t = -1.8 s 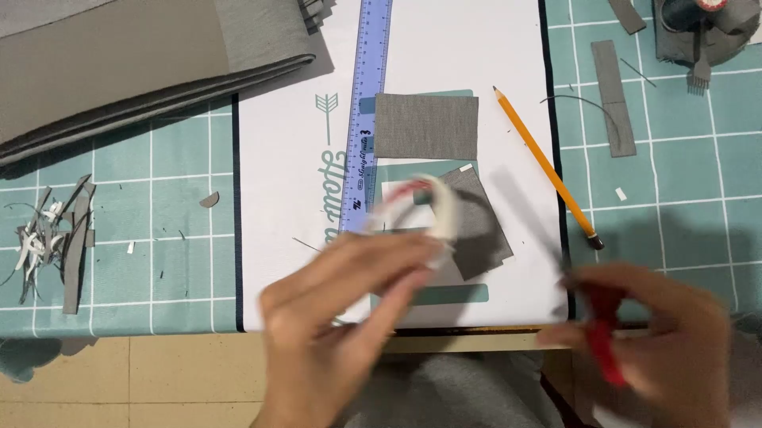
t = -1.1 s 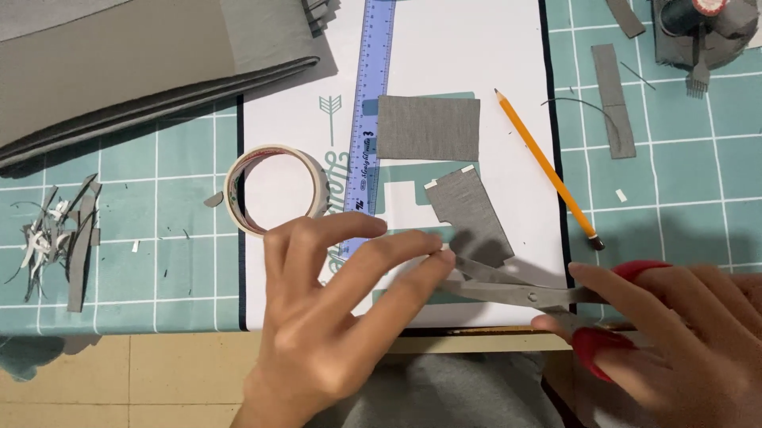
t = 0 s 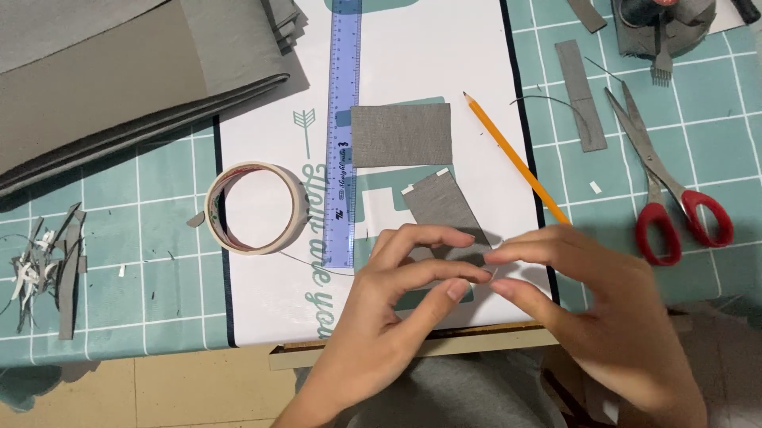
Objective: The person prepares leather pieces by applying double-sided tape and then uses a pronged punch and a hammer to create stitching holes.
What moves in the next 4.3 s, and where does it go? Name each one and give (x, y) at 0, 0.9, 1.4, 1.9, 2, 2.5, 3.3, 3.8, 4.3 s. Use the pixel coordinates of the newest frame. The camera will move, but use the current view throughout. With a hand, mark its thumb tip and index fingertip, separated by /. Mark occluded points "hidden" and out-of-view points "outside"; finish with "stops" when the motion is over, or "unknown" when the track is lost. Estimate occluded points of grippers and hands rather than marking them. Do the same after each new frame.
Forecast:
notched gray leather piece: (446, 220) (447, 199) stops
small white piece of tape: (491, 273) (502, 245) (475, 246) stops
left hand: (464, 279)/(490, 278) (458, 273)/(458, 241) stops
right hand: (497, 285)/(492, 262) (512, 244)/(512, 258) (485, 239)/(487, 255) (483, 240)/(485, 252) (485, 239)/(486, 251) (484, 238)/(485, 254) (482, 244)/(485, 248) (480, 245)/(482, 250) (481, 243)/(506, 260)

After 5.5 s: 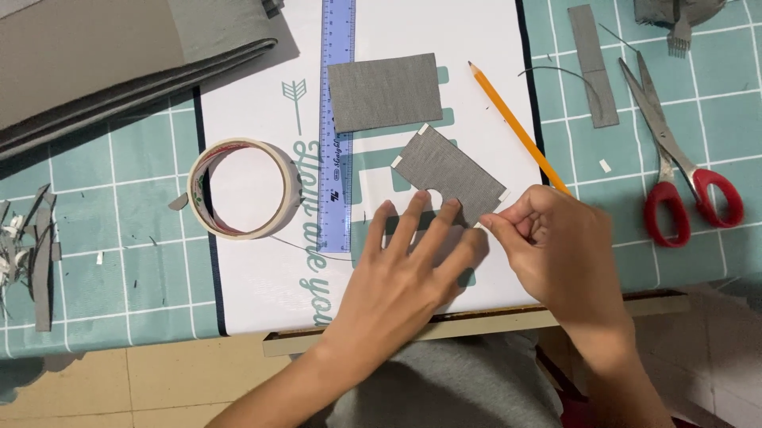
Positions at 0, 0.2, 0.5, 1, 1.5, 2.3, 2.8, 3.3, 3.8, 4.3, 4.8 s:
notched gray leather piece: (450, 178) (450, 178) (450, 179) (449, 179) (449, 178) (453, 196) (449, 197) (466, 240) (479, 253) (475, 249) (477, 241)
left hand: (457, 261)/(470, 233) (467, 269)/(478, 227) (463, 272)/(469, 238) (464, 255)/(475, 231) (465, 276)/(467, 242) (468, 238)/(436, 189) (395, 199)/(392, 175) (427, 213)/(424, 197) (461, 251)/(455, 237) (451, 241)/(448, 233) (304, 199)/(316, 184)
right hand: (484, 217)/(513, 235) (483, 219)/(508, 240) (482, 219)/(514, 234) (501, 196)/(524, 208) (501, 199)/(524, 212) (463, 185)/(463, 121) (439, 208)/(441, 161) (465, 223)/(446, 203) (485, 247)/(470, 234) (486, 244)/(468, 232) (486, 225)/(480, 223)

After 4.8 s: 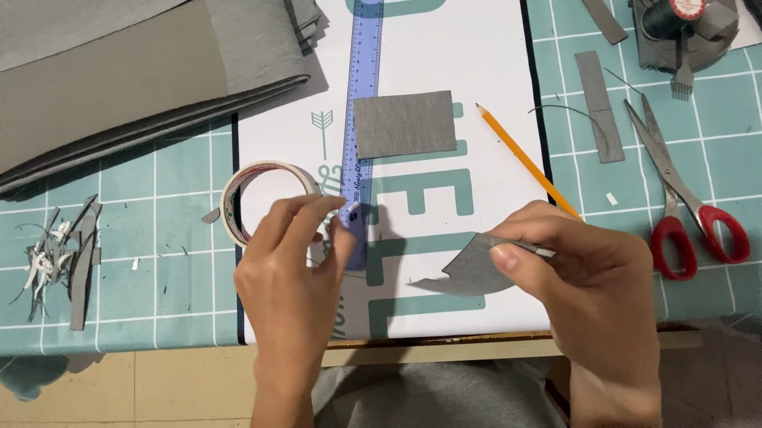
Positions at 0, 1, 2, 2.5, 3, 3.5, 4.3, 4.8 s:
notched gray leather piece: (488, 264) (470, 263) (475, 256) (476, 257) (484, 266) stops
left hand: (329, 218)/(342, 206) (438, 239)/(410, 203) (477, 279)/(471, 257) (469, 273)/(470, 262) (478, 278)/(470, 265) (478, 280)/(476, 267) (478, 273)/(474, 263) (482, 275)/(481, 263)
right hand: (497, 249)/(492, 248) (522, 235)/(510, 252) (511, 271)/(496, 270) (510, 275)/(492, 274) (512, 278)/(493, 287) (509, 276)/(497, 298) (513, 284)/(497, 277) (515, 270)/(494, 276)

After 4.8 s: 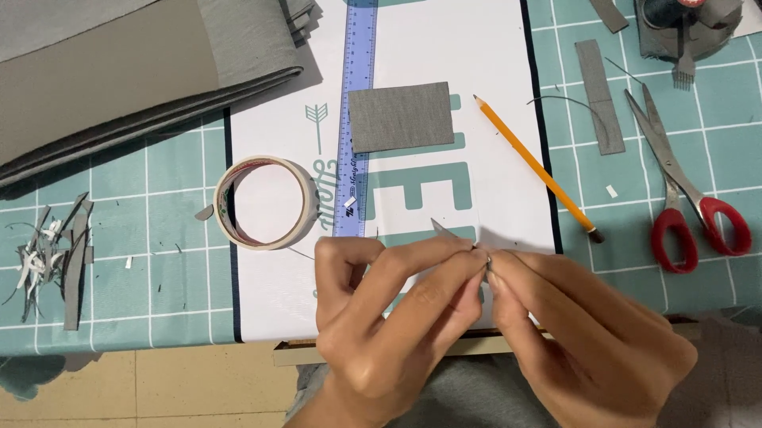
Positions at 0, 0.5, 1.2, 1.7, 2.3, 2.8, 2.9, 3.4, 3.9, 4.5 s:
notched gray leather piece: (480, 253) (487, 264) (482, 261) (479, 257) (486, 258) (485, 263) (486, 267) (465, 255) (479, 228) (495, 209)
left hand: (478, 267)/(477, 255) (471, 265)/(481, 253) (468, 263)/(471, 257) (469, 267)/(472, 263) (472, 269)/(483, 257) (474, 263)/(472, 257) (474, 266)/(470, 259) (205, 213)/(199, 229) (454, 275)/(433, 244) (440, 251)/(424, 243)
right hand: (512, 262)/(491, 268) (524, 261)/(502, 255) (518, 264)/(494, 258) (505, 272)/(493, 272) (527, 261)/(503, 257) (519, 265)/(496, 268) (517, 259)/(499, 259) (513, 223)/(498, 224) (519, 208)/(500, 183) (473, 260)/(467, 224)

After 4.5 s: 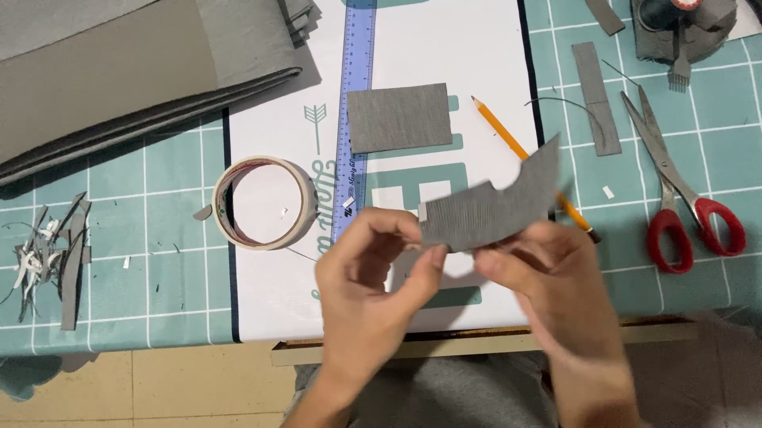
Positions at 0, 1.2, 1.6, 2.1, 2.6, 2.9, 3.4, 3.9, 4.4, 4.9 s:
notched gray leather piece: (494, 210) (494, 262) (497, 268) (481, 276) (472, 256) (472, 271) (504, 264) (504, 277) (491, 277) (482, 276)
left hand: (440, 251)/(423, 243) (467, 259)/(493, 253) (470, 249)/(487, 258) (458, 253)/(442, 254) (171, 254)/(189, 217) (421, 263)/(379, 209) (468, 265)/(485, 234) (473, 257)/(471, 257) (459, 256)/(465, 252) (350, 223)/(322, 222)
right hand: (472, 260)/(466, 225) (514, 270)/(510, 264) (516, 264)/(507, 270) (512, 264)/(500, 260) (513, 230)/(509, 231) (502, 251)/(493, 236) (492, 262)/(486, 256) (494, 274)/(480, 270) (487, 267)/(478, 273) (495, 270)/(488, 263)

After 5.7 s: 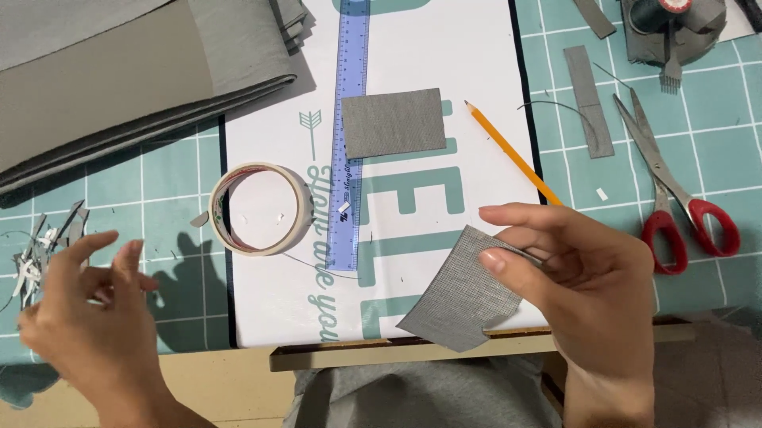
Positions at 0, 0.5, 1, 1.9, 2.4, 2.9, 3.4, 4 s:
notched gray leather piece: (467, 289) (462, 289) (459, 294) (441, 287) (453, 251) (490, 237) (551, 117) (474, 109)
plain gray leather rectangle: (394, 122) (394, 122) (394, 122) (394, 122) (394, 122) (394, 122) (397, 122) (428, 187)
left hand: (136, 240)/(112, 238) (124, 241)/(130, 242) (438, 270)/(434, 254) (422, 257)/(432, 248) (420, 224)/(428, 211) (478, 290)/(476, 299) (437, 191)/(425, 146) (425, 247)/(445, 227)
right hand: (485, 251)/(489, 215) (482, 247)/(489, 224) (467, 254)/(470, 221) (554, 208)/(515, 217) (492, 207)/(453, 226) (519, 232)/(489, 248) (556, 122)/(553, 95) (482, 102)/(485, 89)

